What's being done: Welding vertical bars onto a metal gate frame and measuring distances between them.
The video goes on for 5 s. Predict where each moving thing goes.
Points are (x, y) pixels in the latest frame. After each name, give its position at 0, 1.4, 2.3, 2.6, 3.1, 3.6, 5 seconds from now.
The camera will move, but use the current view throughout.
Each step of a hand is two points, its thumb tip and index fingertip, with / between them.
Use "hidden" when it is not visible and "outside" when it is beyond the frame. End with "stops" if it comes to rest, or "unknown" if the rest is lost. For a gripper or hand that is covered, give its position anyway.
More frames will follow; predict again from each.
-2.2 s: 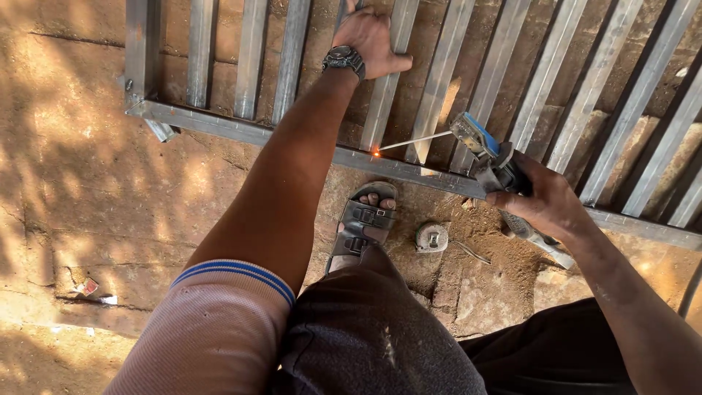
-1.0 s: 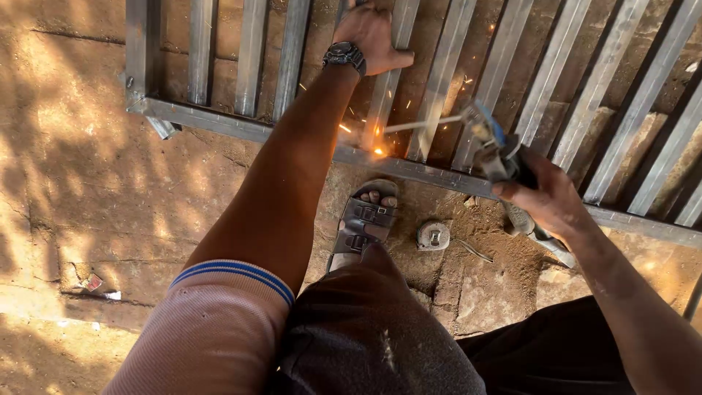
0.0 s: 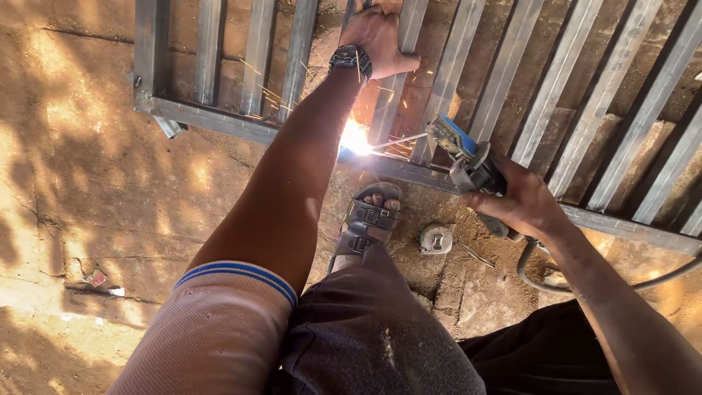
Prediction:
blue and black welding electrode holder: (478, 170) (474, 173) (471, 172) (472, 171) (671, 161) outside (506, 11)
white and green tape measure: (435, 239) (435, 239) (435, 239) (435, 239) (435, 239) (431, 259) (86, 372)
left hand: (413, 61)/(384, 32) (414, 63)/(384, 32) (413, 62)/(385, 33) (415, 62)/(386, 31) (408, 201)/(422, 173) (426, 267)/(444, 253) (116, 368)/(113, 342)
right hand: (470, 202)/(471, 168) (464, 204)/(465, 164) (463, 205)/(467, 162) (462, 202)/(467, 170) (650, 163)/(657, 147) (674, 65)/outside (517, 23)/outside

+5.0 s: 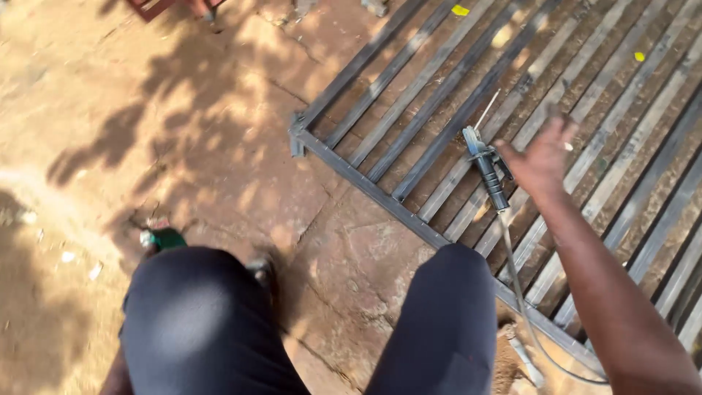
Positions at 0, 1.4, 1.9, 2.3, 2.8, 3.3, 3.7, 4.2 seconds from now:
white and green tape measure: (162, 238) (514, 259) (512, 283) (509, 262) (506, 252) (503, 252) (504, 250) (479, 227)
square steel bar: (422, 79) (422, 79) (394, 93) (393, 97) stops
left hand: (160, 261)/(166, 250) (378, 150)/(369, 146) (375, 181)/(367, 174) (366, 177)/(366, 167) (363, 172)/(365, 165) (362, 170)/(365, 167) (363, 169)/(364, 161) (364, 177)/(363, 171)
right hand: (490, 144)/(551, 104) (499, 267)/(494, 259) (491, 287)/(500, 283) (488, 265)/(495, 259) (484, 251)/(491, 248) (481, 249)/(489, 243) (482, 246)/(488, 242) (457, 223)/(464, 219)

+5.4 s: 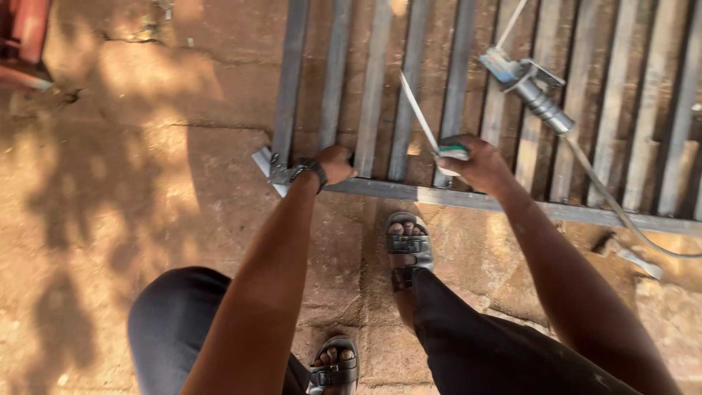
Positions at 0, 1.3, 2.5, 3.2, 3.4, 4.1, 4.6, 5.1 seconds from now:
blue and black welding electrode holder: (530, 91) (530, 91) (530, 91) (530, 91) (518, 96) (527, 122) (446, 188) (441, 181)
white and green tape measure: (453, 158) (440, 143) stops
square steel bar: (373, 88) (367, 86) (364, 110) (357, 119) stops
left hand: (356, 173)/(345, 164) (352, 180)/(346, 168) (378, 113)/(355, 97) stops
right hand: (439, 163)/(440, 149) (359, 183)/(368, 175) (360, 188)/(374, 178) (446, 135)/(453, 122) (510, 130)/(534, 94) (523, 137)/(524, 115) (451, 203)/(446, 198) (436, 207)/(439, 186)

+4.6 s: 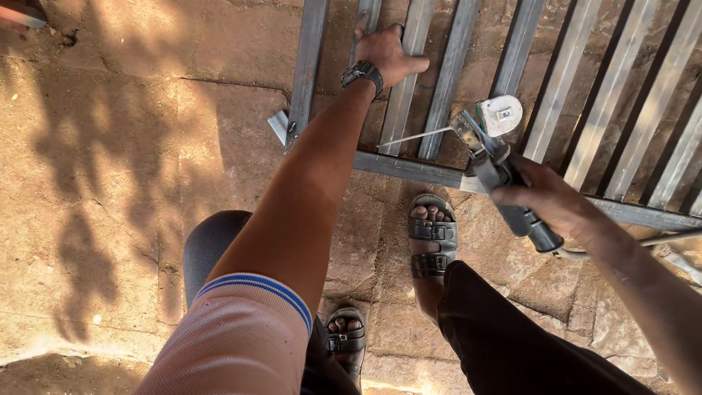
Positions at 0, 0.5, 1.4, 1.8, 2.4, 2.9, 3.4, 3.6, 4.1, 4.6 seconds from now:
blue and black welding electrode holder: (499, 176) (497, 169) (489, 169) (496, 164) (490, 168) (510, 160) (510, 171) (509, 171) (508, 171) (516, 170)
right hand: (500, 192)/(493, 182) (483, 197)/(488, 170) (480, 203)/(485, 168) (486, 201)/(493, 168) (483, 200)/(478, 164) (500, 196)/(501, 169) (498, 203)/(505, 181) (499, 203)/(495, 170) (498, 206)/(496, 173) (506, 203)/(514, 184)

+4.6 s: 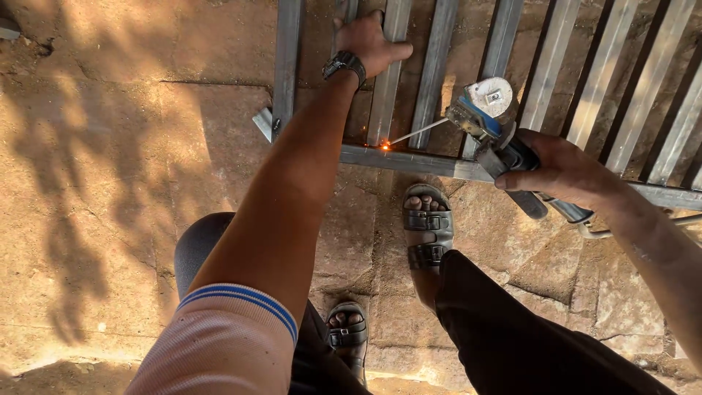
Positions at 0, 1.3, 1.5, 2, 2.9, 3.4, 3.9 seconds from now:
blue and black welding electrode holder: (508, 154) (621, 182) (617, 169) (609, 179) stops
white and green tape measure: (490, 97) (490, 97) (490, 97) (488, 81) (469, 108) (586, 79) (565, 99)
square steel bar: (347, 13) (347, 13) (347, 13) (347, 13) (347, 13) outside (340, 1)
left hand: (405, 52)/(380, 35) (400, 44)/(369, 29) (398, 42)/(371, 24) (501, 127)/(510, 68) (455, 86)/(451, 104) (349, 111)/(321, 81) (352, 118)/(322, 93)
right hand: (500, 188)/(508, 168) (592, 190)/(616, 175) (583, 187)/(633, 164) (570, 185)/(636, 179) (462, 120)/(467, 88) (555, 91)/(562, 68) (534, 108)/(541, 88)

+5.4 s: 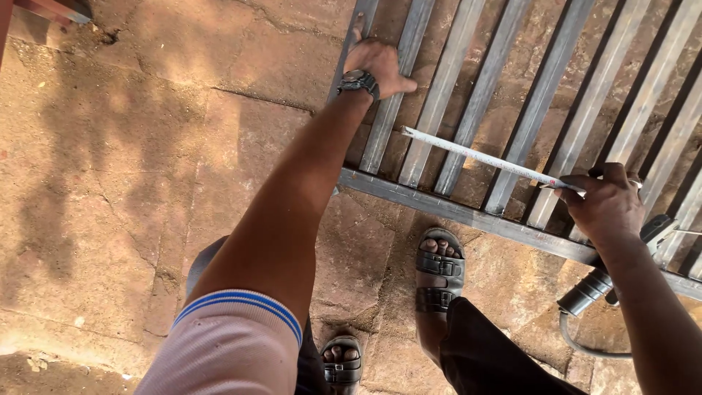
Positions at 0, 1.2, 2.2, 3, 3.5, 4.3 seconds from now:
white and green tape measure: (587, 189) (571, 190) (516, 181) (526, 158) (521, 153) (521, 153)
square steel bar: (395, 88) (394, 90) (390, 96) (391, 100) (387, 98) (385, 98)
right hand: (556, 197)/(562, 184) (539, 196)/(545, 182) (496, 187)/(496, 176) (531, 148)/(529, 143) (372, 163)/(392, 145) (382, 174)/(402, 152)

